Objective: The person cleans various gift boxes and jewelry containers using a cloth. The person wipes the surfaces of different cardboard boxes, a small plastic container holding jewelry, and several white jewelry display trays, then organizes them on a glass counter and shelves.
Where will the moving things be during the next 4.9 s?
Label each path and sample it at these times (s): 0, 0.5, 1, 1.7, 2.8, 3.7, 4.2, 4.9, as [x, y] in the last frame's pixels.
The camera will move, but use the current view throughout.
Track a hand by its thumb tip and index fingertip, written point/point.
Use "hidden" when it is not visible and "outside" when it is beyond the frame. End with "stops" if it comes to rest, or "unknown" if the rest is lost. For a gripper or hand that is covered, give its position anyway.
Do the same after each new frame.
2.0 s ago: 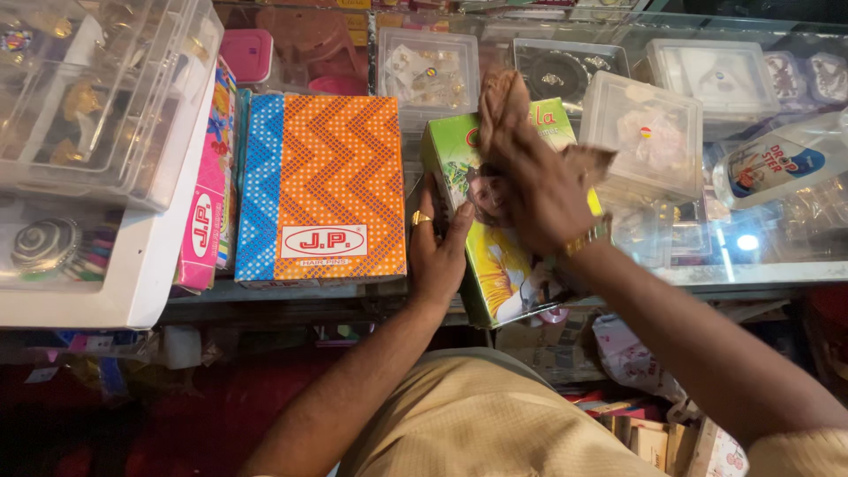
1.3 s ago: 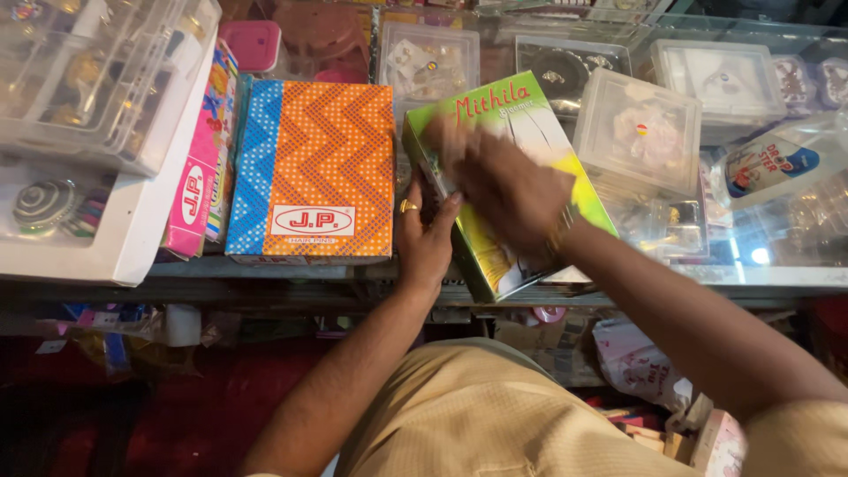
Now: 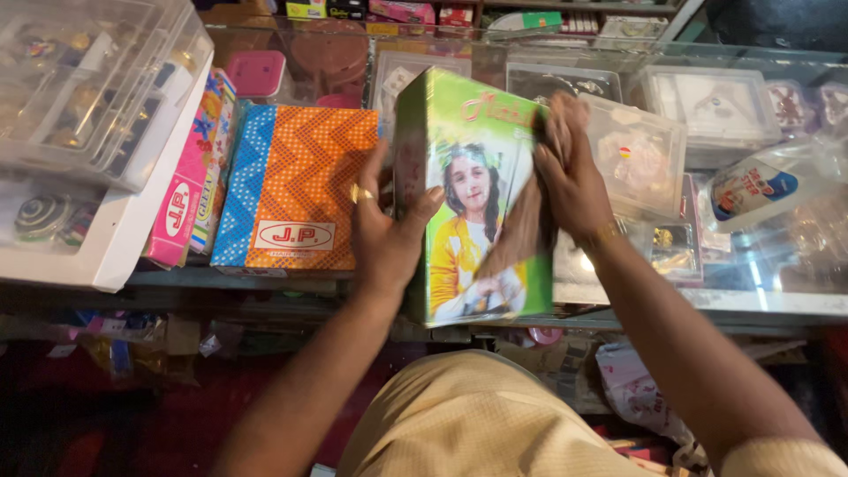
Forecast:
green Mithila cardboard box: [477, 199] [459, 179] [489, 161] [507, 173] [511, 185] [422, 205] [498, 166] [455, 227]
brown cleaning cloth: [546, 179] [475, 208] [511, 197] [573, 60] [549, 63] [501, 128] [568, 129] [474, 90]
left hand: [437, 198]/[387, 148] [428, 175]/[427, 146] [480, 255]/[405, 197] [489, 279]/[459, 236] [501, 270]/[430, 175] [428, 274]/[311, 194] [483, 243]/[483, 95] [451, 295]/[394, 246]
right hand: [540, 152]/[559, 114] [477, 235]/[478, 188] [509, 221]/[516, 164] [569, 72]/[553, 63] [598, 128]/[573, 45] [511, 121]/[471, 92] [588, 126]/[587, 66] [459, 172]/[441, 142]

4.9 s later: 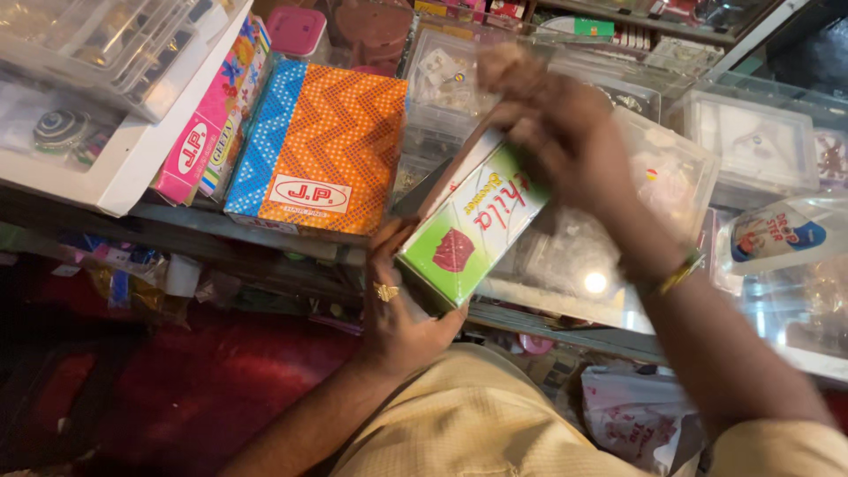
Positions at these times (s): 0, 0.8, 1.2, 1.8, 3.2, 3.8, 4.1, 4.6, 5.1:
green Mithila cardboard box: [474, 219] [519, 167] [494, 187] [511, 180] [529, 240] [535, 242] [529, 243] [535, 231] [550, 178]
brown cleaning cloth: [517, 82] [400, 218] [589, 102] [633, 161] [520, 148] [511, 157] [525, 215] [604, 267] [671, 303]
left hand: [460, 286]/[411, 229] [462, 275]/[457, 243] [483, 259]/[421, 181] [476, 223]/[475, 115] [468, 224]/[464, 197] [473, 228]/[470, 198] [466, 232]/[461, 197] [466, 224]/[458, 190] [482, 220]/[466, 177]
right hand: [487, 164]/[474, 130] [505, 192]/[489, 174] [578, 126]/[615, 76] [709, 64]/[695, 56] [494, 185]/[501, 150] [497, 164]/[504, 131] [528, 297]/[501, 253] [621, 252]/[626, 243] [657, 292]/[665, 272]

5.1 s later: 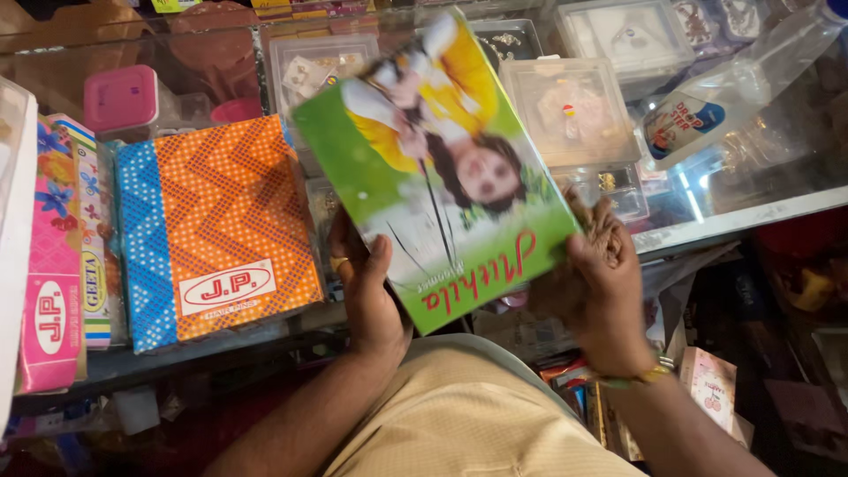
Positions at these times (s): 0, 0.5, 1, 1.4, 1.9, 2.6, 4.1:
green Mithila cardboard box: [435, 172] [432, 140] [453, 61] [393, 94] [420, 91] [398, 93] [368, 104]
orange and blue J.P. box: [219, 232] [219, 232] [219, 232] [219, 232] [219, 232] [219, 232] [307, 277]
brown cleaning cloth: [594, 245] [480, 270] [544, 199] [529, 12] [424, 53] [463, 193] [174, 184]
left hand: [384, 245]/[352, 203] [390, 198]/[366, 169] [276, 177]/[300, 134] [321, 141]/[308, 137] [404, 154]/[382, 158] [412, 184]/[351, 167] [249, 383]/[233, 330]
right hand: [576, 241]/[578, 216] [515, 298]/[491, 273] [571, 115]/[549, 53] outside [409, 32]/outside [502, 172]/[467, 168] [195, 223]/[177, 183]

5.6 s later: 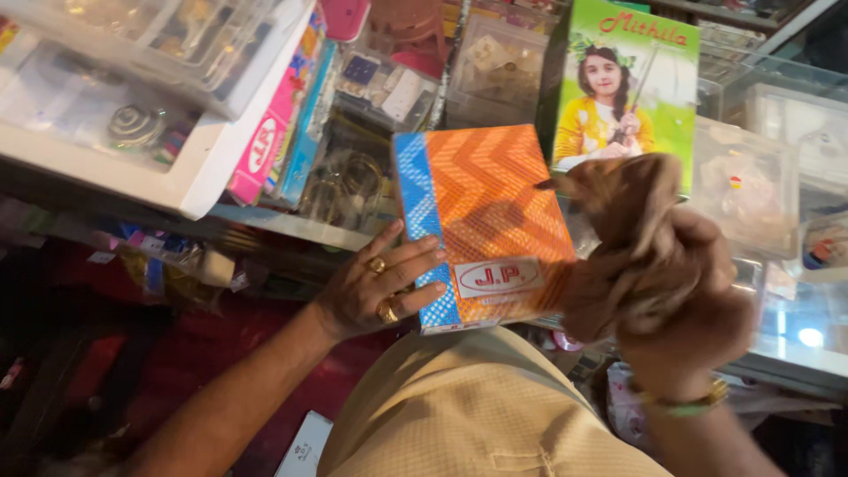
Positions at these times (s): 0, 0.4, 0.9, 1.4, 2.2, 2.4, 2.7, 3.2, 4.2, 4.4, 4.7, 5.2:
orange and blue J.P. box: [485, 225] [451, 215] [465, 226] [400, 197] [399, 182] [453, 136] [454, 184] [443, 210] [453, 178] [415, 149] [465, 189] [441, 177]
brown cleaning cloth: [629, 238] [521, 149] [576, 137] [571, 185] [564, 252] [619, 214] [566, 217] [533, 171] [635, 145] [549, 273] [614, 188] [593, 261]
left hand: [429, 290]/[441, 287] [476, 306]/[443, 238] [474, 297]/[435, 229] [346, 277]/[293, 181] [276, 238]/[294, 156] [317, 179]/[248, 121] [513, 240]/[544, 128] [480, 254]/[526, 165] [410, 244]/[364, 178] [375, 210]/[323, 150] [419, 192]/[406, 155] [385, 172]/[386, 148]
right hand: [627, 259]/[618, 192] [569, 162]/[567, 157] [596, 145]/[596, 134] [495, 212]/[495, 188] [527, 303]/[552, 200] [594, 248]/[622, 142] [566, 245]/[560, 170] [577, 251]/[558, 229] [650, 208]/[655, 156] [565, 254]/[566, 209] [628, 157]/[602, 119] [556, 284]/[556, 205]

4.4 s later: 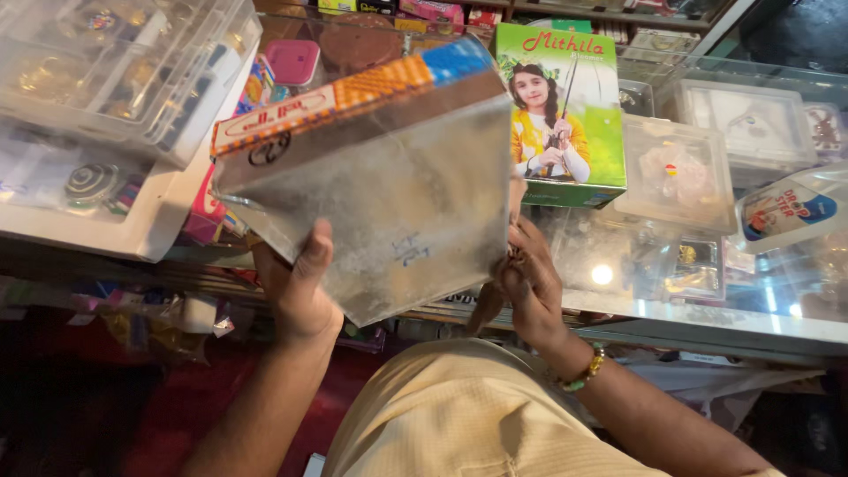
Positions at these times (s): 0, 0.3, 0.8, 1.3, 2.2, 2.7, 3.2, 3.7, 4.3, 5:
orange and blue J.P. box: [371, 183] [425, 215] [402, 206] [403, 204] [424, 231] [401, 216] [442, 236] [408, 222] [436, 241] [474, 153]
brown cleaning cloth: [501, 285] [546, 201] [540, 270] [428, 277] [377, 245] [396, 121] [361, 314] [630, 218] [510, 171] [651, 234]
left hand: [323, 243]/[275, 193] [367, 223]/[355, 190] [337, 207]/[342, 184] [373, 239]/[345, 206] [355, 226]/[358, 208] [356, 222]/[354, 195] [367, 235]/[383, 223] [363, 259]/[374, 235] [408, 302]/[368, 198] [421, 195]/[399, 119]
right hand: [512, 265]/[510, 224] [549, 172]/[529, 140] [506, 295]/[503, 221] [440, 324]/[409, 269] [384, 314]/[367, 260] [364, 160]/[362, 105] [384, 372]/[369, 354] [521, 315]/[532, 289] [497, 71]/[497, 75] [649, 244]/[641, 226]

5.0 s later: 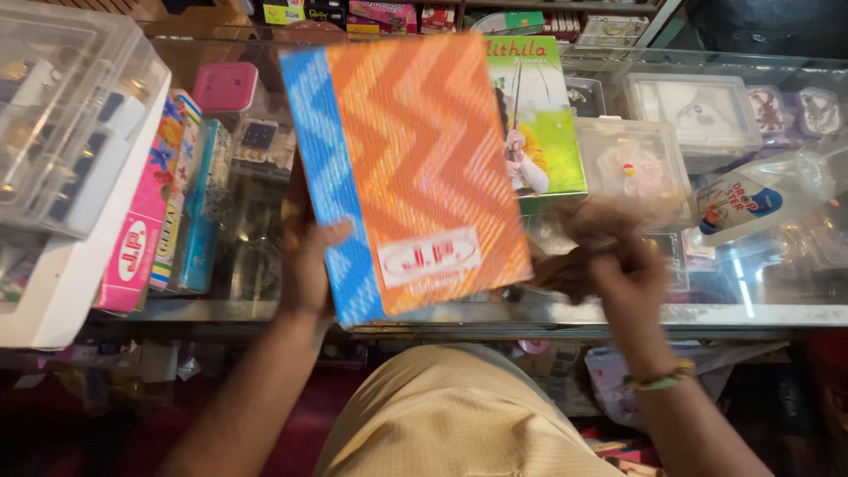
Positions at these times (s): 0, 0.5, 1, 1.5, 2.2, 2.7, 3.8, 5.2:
orange and blue J.P. box: [404, 179] [519, 95] [493, 90] stops
brown cleaning cloth: [596, 238] [628, 193] [513, 142] [254, 200] [381, 286] [427, 258] [374, 255] [339, 272]
clear plastic compartment box of gold jewelry: [64, 119] [64, 119] [64, 119] [64, 119] [305, 149] [347, 226] [348, 224] [380, 218]
left hand: [351, 231]/[322, 150] [466, 101]/[460, 90] [440, 147]/[420, 112] outside [156, 317]/[63, 271] [267, 281]/[248, 261] [295, 274]/[263, 250] [301, 261]/[280, 232]
right hand: [596, 248]/[586, 231] [655, 172]/[660, 150] [516, 106]/[526, 90] [227, 121]/[223, 115] [372, 217]/[354, 217] [431, 253]/[421, 208] [382, 265]/[355, 231] [386, 312]/[345, 283]

